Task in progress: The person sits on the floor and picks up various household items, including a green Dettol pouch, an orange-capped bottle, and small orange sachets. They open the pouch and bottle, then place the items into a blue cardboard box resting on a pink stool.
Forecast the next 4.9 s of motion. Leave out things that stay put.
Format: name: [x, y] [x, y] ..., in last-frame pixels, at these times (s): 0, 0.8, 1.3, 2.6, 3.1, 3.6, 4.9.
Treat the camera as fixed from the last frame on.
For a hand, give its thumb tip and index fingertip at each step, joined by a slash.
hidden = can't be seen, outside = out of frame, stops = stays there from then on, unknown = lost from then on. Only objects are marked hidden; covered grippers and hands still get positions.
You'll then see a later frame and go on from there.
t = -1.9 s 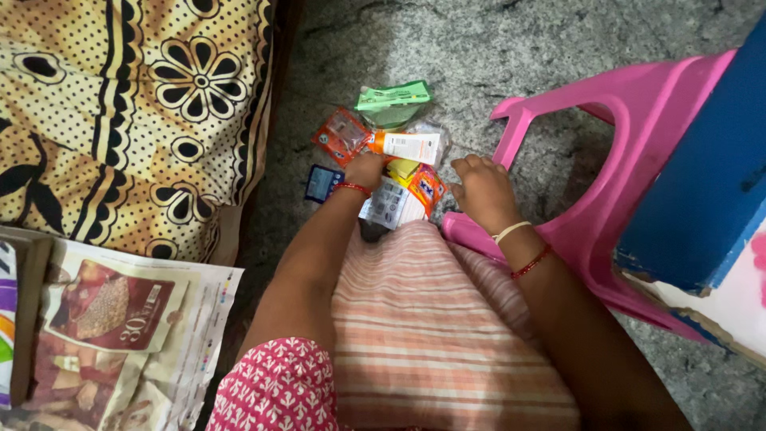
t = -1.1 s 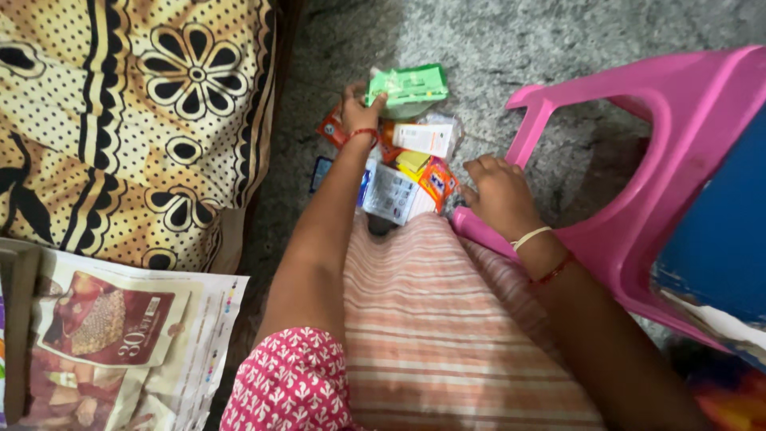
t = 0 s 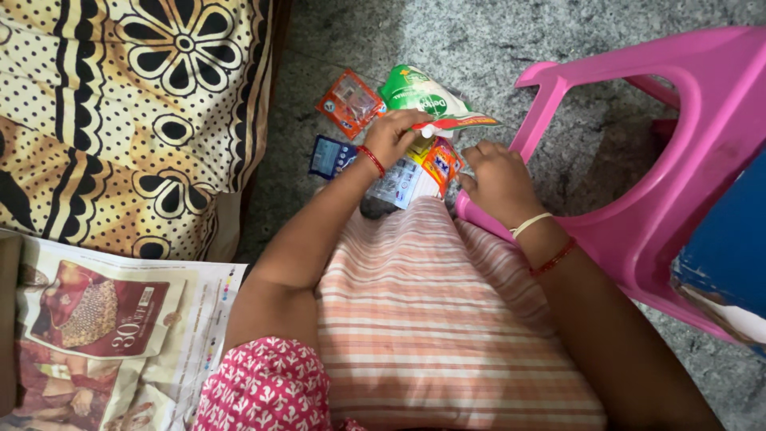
green Dettol refill pouch: [429, 103] [416, 85] [476, 68] [472, 261] [475, 261] [479, 260] [462, 272]
small white screw cap: [427, 131] [421, 90] [429, 64] [488, 165] [501, 195] [495, 188] [482, 192]
left hand: [416, 132]/[428, 117] [414, 99]/[417, 85] [434, 87]/[424, 99] [465, 205]/[441, 204] [474, 220]/[463, 218] [467, 219]/[473, 218] [463, 211]/[461, 212]
right hand: [463, 179]/[468, 159] [460, 176]/[465, 158] [455, 156]/[466, 131] [495, 192]/[468, 188] [524, 214]/[518, 175] [499, 188]/[508, 194] [491, 194]/[502, 199]

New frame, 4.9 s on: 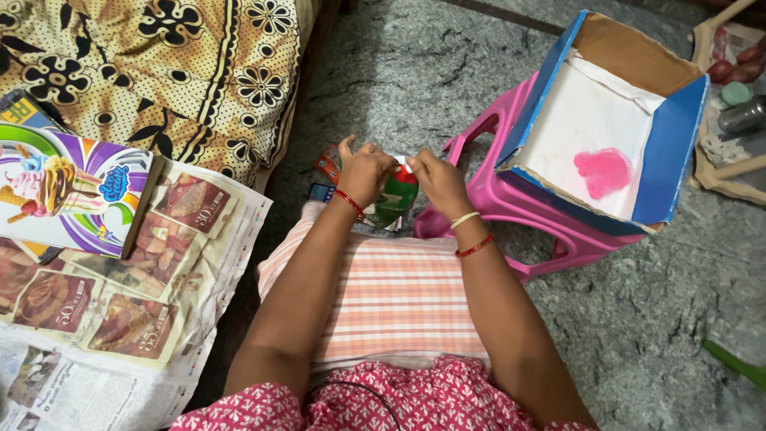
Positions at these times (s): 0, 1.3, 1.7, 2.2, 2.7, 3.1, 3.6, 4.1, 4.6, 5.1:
green Dettol refill pouch: [396, 194] [408, 153] [405, 138] [411, 139] [406, 164] [404, 188] [409, 198] stops
small white screw cap: [408, 165] [455, 108] [459, 82] [470, 88] [429, 124] [413, 156] [422, 168] stops
left hand: [397, 169]/[396, 171] [397, 172]/[395, 146] [383, 143]/[391, 145] [388, 146]/[394, 152] [406, 151]/[355, 98] [408, 176]/[397, 163] [408, 178]/[405, 175] stops
right hand: [411, 163]/[420, 172] [449, 144]/[441, 132] [429, 160]/[426, 151] [446, 152]/[440, 148] [425, 171]/[421, 160] [419, 191]/[415, 182] [418, 190]/[417, 177] [416, 165]/[435, 173] [422, 182]/[418, 169] [423, 186]/[416, 167]

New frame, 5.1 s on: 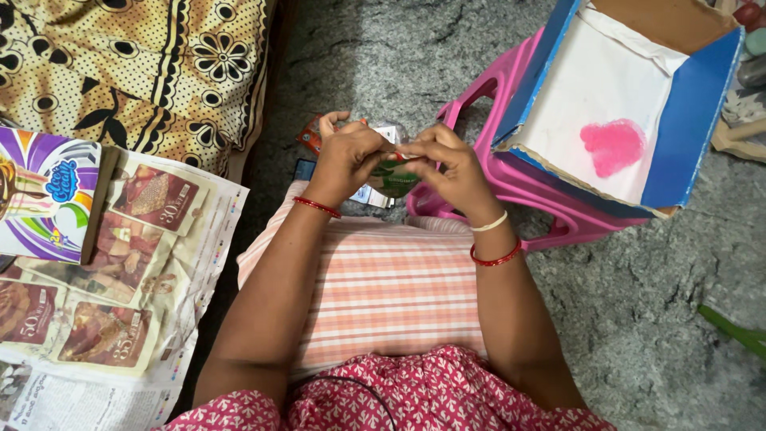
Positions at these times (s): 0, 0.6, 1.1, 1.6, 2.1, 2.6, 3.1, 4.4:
green Dettol refill pouch: [393, 177] [395, 174] [399, 182] [403, 191] [401, 189] [388, 176] [383, 170] [387, 178]
small white screw cap: [407, 153] [433, 137] [438, 147] [432, 163] [424, 160] [413, 154] [411, 150] [403, 152]
right hand: [408, 168]/[401, 148] [434, 145]/[434, 127] [445, 148]/[435, 136] [436, 172]/[435, 154] [425, 171]/[423, 151] [413, 165]/[413, 147] [412, 157]/[409, 144] [403, 158]/[412, 156]

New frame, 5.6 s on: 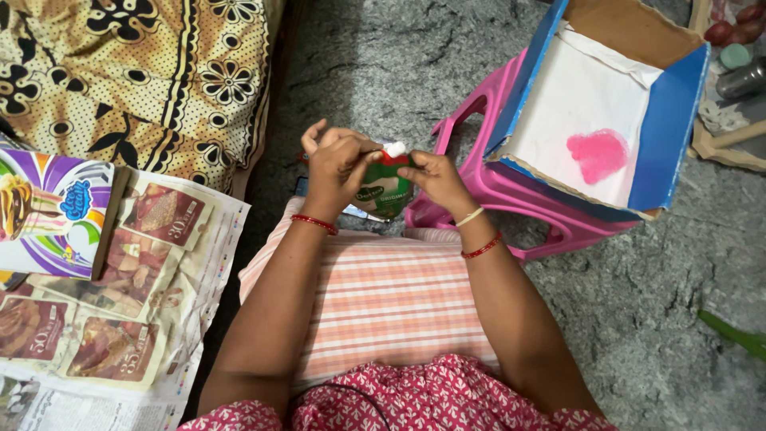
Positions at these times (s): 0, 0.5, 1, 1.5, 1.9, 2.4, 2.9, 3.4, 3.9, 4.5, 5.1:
green Dettol refill pouch: [383, 186] [381, 149] [383, 141] [384, 144] [386, 152] [393, 151] [386, 147] [385, 156] [387, 175] [388, 177] [383, 186]
small white screw cap: [396, 147] [434, 98] [435, 97] [438, 98] [440, 101] [449, 98] [450, 103] [450, 124] [436, 200] [438, 201] [413, 209]
left hand: [377, 153]/[376, 152] [350, 129]/[317, 102] [351, 125]/[357, 130] [350, 124]/[357, 130] [357, 134]/[362, 126] [373, 159]/[370, 134] [363, 151]/[356, 138] [357, 146]/[351, 136] [351, 158]/[355, 159] [338, 166]/[343, 171] [344, 170]/[348, 179]
right hand: [399, 172]/[411, 177] [430, 135]/[437, 150] [427, 141]/[444, 112] [429, 142]/[432, 137] [436, 142]/[440, 138] [443, 139]/[447, 133] [429, 156]/[428, 144] [425, 152]/[429, 140] [449, 170]/[438, 162] [453, 162]/[434, 132] [421, 179]/[417, 168]

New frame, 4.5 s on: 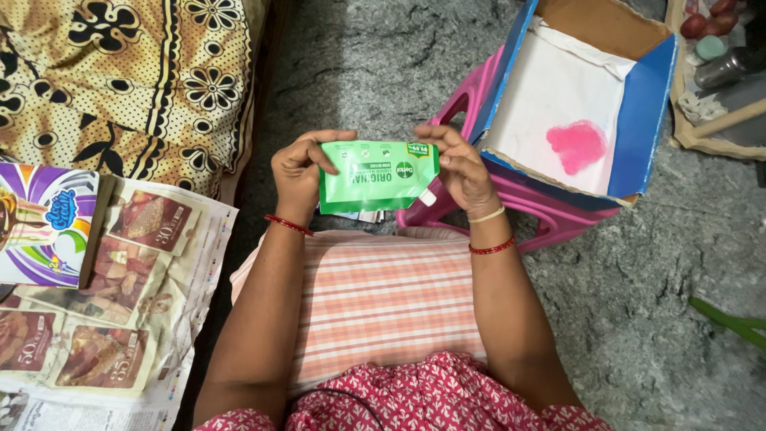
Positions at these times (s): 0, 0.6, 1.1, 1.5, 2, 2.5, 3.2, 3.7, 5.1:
green Dettol refill pouch: [377, 176] [373, 184] [364, 153] [604, 64] [628, 37] [579, 27] [586, 27] [589, 23] [580, 36]
small white screw cap: [427, 198] [404, 206] [424, 177] [662, 92] [662, 63] [605, 61] [614, 54] [654, 14] hidden
left hand: [327, 166]/[332, 171] [334, 170]/[338, 179] [305, 128]/[279, 85] [464, 173]/[471, 125] [503, 172]/[517, 165] [498, 182]/[518, 169] stops
right hand: [441, 159]/[421, 130] [412, 177]/[408, 166] [424, 136]/[425, 130] [741, 4]/[736, 24] [712, 6]/[719, 4] [643, 21]/[646, 18] [621, 21]/outside [649, 18]/[652, 3] [629, 9]/[621, 28]

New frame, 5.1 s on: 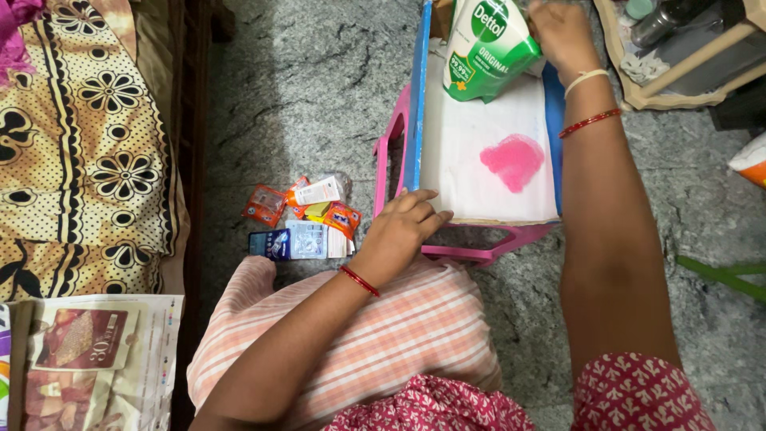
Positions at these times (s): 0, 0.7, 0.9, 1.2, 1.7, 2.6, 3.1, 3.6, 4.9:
left hand: [428, 230]/[447, 213] [431, 231]/[450, 215] [432, 232]/[450, 214] [433, 236]/[451, 217] [435, 237]/[453, 216] [436, 239]/[454, 217] [438, 241]/[455, 218] [437, 239]/[457, 220] [434, 221]/[428, 208]
right hand: [527, 8]/[526, 26] [506, 55]/[493, 26] [497, 54]/[489, 17] [472, 33]/[488, 5] [460, 22]/[466, 14] [460, 22]/[450, 18] [477, 28]/[493, 16] [503, 52]/[522, 18] [497, 55]/outside

